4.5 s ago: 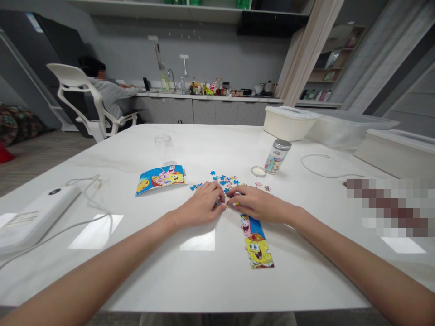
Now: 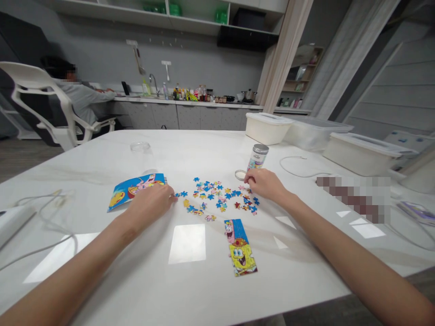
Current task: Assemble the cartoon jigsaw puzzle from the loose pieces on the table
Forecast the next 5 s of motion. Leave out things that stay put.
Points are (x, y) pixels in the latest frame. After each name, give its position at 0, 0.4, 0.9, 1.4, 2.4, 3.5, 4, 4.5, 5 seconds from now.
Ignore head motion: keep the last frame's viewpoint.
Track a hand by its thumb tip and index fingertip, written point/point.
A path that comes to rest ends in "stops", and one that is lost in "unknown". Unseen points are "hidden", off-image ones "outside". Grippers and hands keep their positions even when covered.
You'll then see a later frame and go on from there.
blue and pink jigsaw piece: (177, 195) (177, 200) (176, 201) (178, 204) hidden hidden hidden hidden hidden
left hand: (174, 197)/(171, 201) (175, 200)/(172, 202) (174, 204)/(169, 206) (180, 202)/(177, 200) (199, 204)/(197, 201) (204, 216)/(201, 215) (216, 214)/(207, 218) (217, 214)/(212, 215) (216, 217)/(209, 219)
right hand: (253, 180)/(247, 185) (256, 181)/(252, 186) (254, 186)/(247, 192) (242, 211)/(238, 205) (242, 205)/(238, 204) (241, 205)/(238, 204) (222, 212)/(221, 215) (213, 219)/(217, 221) (220, 207)/(219, 217)

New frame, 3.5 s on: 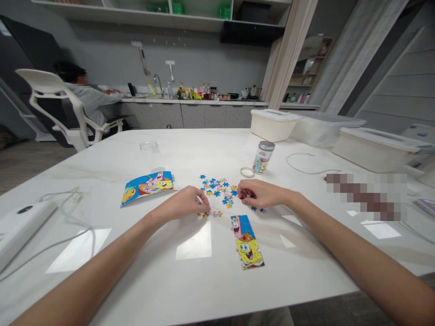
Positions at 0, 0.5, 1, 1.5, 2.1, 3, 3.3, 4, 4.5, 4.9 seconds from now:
left hand: (210, 211)/(206, 211) (221, 209)/(213, 213) (223, 209)/(217, 210) (221, 212)/(215, 214) (221, 213)/(216, 217) (227, 216)/(218, 216) (225, 220)/(219, 218) (229, 214)/(218, 213) (226, 208)/(218, 211) (223, 206)/(217, 212)
right hand: (246, 201)/(242, 200) (227, 207)/(226, 210) (219, 214)/(223, 216) (226, 202)/(225, 212) (225, 208)/(227, 214) (226, 209)/(228, 216) (226, 212)/(228, 217) (224, 217)/(223, 219) (222, 222)/(230, 220) (226, 226)/(226, 218)

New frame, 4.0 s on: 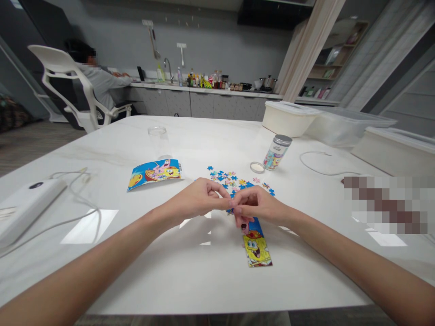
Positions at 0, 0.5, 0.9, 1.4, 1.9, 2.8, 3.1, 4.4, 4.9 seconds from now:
left hand: (241, 209)/(227, 207) (236, 203)/(227, 205) (234, 200)/(226, 205) (238, 204)/(224, 205) (237, 204)/(225, 205) (237, 207)/(226, 207) (237, 211)/(227, 213) (234, 215)/(227, 216) (230, 216)/(228, 216)
right hand: (234, 212)/(232, 214) (232, 217)/(239, 216) (236, 222)/(235, 212) (241, 199)/(238, 207) (239, 206)/(239, 211) (236, 206)/(238, 210) (236, 202)/(239, 207) (230, 206)/(236, 209) (230, 208)/(238, 209)

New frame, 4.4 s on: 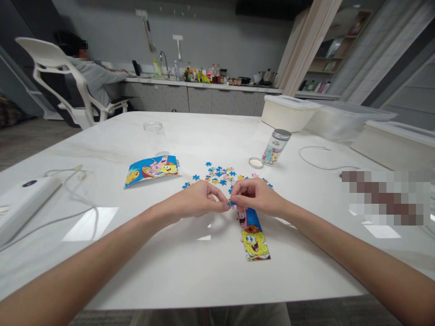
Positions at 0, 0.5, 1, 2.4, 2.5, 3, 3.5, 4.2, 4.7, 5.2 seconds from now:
left hand: (232, 210)/(225, 211) (228, 211)/(226, 212) (226, 211)/(226, 214) (156, 161)/(140, 160) (157, 167)/(143, 160) (154, 178)/(144, 167) (156, 175)/(144, 165) (151, 176)/(145, 167) (146, 174)/(146, 166) (162, 167)/(156, 161)

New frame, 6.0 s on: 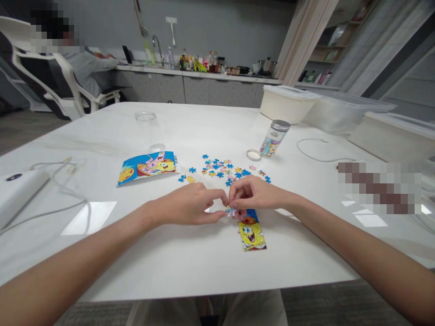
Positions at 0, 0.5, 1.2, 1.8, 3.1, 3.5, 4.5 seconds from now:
left hand: (222, 215)/(224, 208) (222, 217)/(225, 213) (230, 225)/(222, 218) (213, 204)/(211, 205) (208, 174)/(211, 170) (206, 172)/(208, 174) (202, 172)/(204, 172)
right hand: (229, 209)/(234, 209) (229, 212)/(233, 211) (228, 215)/(230, 210) (238, 173)/(237, 174) (234, 172)/(229, 173) (235, 173)/(230, 175) (242, 166)/(236, 168)

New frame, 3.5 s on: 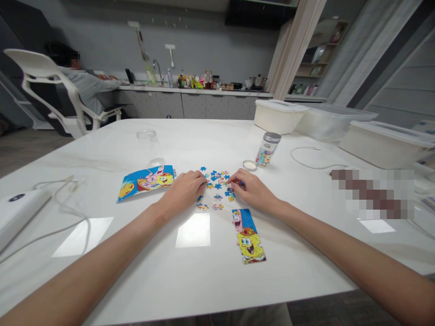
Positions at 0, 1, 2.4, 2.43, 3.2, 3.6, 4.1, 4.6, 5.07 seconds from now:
left hand: (204, 184)/(206, 185) (200, 184)/(202, 184) (190, 203)/(187, 206) (190, 201)/(187, 204) (181, 198)/(185, 204) (182, 196)/(187, 194) (177, 195)/(175, 203) (171, 209)/(174, 209) (176, 208)/(175, 202)
right hand: (232, 184)/(228, 186) (239, 177)/(233, 179) (243, 183)/(242, 182) (243, 183)/(242, 183) (243, 180)/(244, 186) (243, 181)/(240, 184) stops

